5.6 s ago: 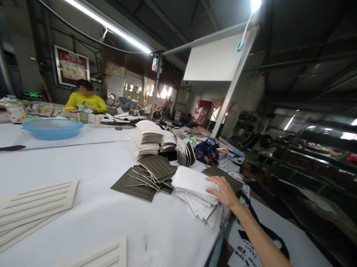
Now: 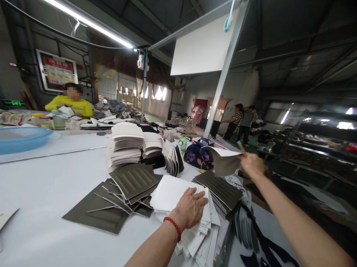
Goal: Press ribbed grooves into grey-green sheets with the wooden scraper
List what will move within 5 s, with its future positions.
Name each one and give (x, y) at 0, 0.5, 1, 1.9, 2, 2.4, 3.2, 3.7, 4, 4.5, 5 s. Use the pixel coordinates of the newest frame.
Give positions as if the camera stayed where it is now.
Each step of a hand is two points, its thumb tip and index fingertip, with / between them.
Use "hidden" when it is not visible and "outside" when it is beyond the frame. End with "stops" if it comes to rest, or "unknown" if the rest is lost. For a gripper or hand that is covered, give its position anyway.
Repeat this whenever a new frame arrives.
wooden scraper: hidden (222, 205) (159, 252) outside outside outside outside outside outside outside outside
grey-green sheet with white backing: hidden (229, 253) outside hidden hidden hidden hidden hidden hidden hidden hidden
left hand: (204, 207)/(209, 205) (199, 251)/(174, 190) outside unknown

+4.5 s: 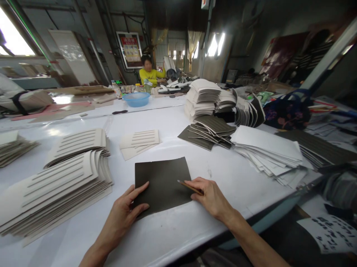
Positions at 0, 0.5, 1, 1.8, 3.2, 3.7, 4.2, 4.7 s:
wooden scraper: (191, 188) (192, 187) (192, 187) (191, 187) (194, 221) (196, 218) stops
grey-green sheet with white backing: (164, 185) (165, 185) (167, 185) (164, 186) (171, 184) (174, 185) (172, 185) (170, 185)
left hand: (147, 200)/(148, 182) (148, 205)/(151, 183) (148, 206)/(152, 183) (164, 221)/(175, 206) (182, 174)/(184, 164) (183, 159)/(181, 164) stops
right hand: (195, 196)/(182, 183) (195, 197)/(182, 183) (195, 197)/(182, 183) (196, 197)/(183, 183) (197, 210)/(191, 197) (200, 204)/(193, 196) stops

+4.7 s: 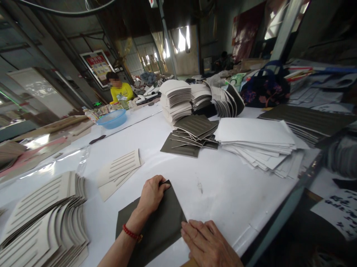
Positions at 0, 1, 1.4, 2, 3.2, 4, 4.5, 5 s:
wooden scraper: (190, 264) (192, 200) (189, 205) (196, 222) (197, 261) (141, 228) (115, 213) (120, 206)
grey-green sheet with white backing: (153, 225) (150, 227) (150, 229) (150, 229) (151, 226) (148, 230) (143, 241) (144, 235)
left hand: (166, 184)/(167, 187) (175, 206)/(176, 193) (178, 210)/(177, 194) (179, 213)/(176, 195) (160, 183)/(161, 187) outside/(140, 266) outside/(143, 265) (151, 259)/(145, 247)
right hand: (189, 241)/(181, 233) (200, 205)/(196, 211) (195, 207)/(183, 196) (205, 226)/(186, 221) (212, 243)/(187, 229) unknown

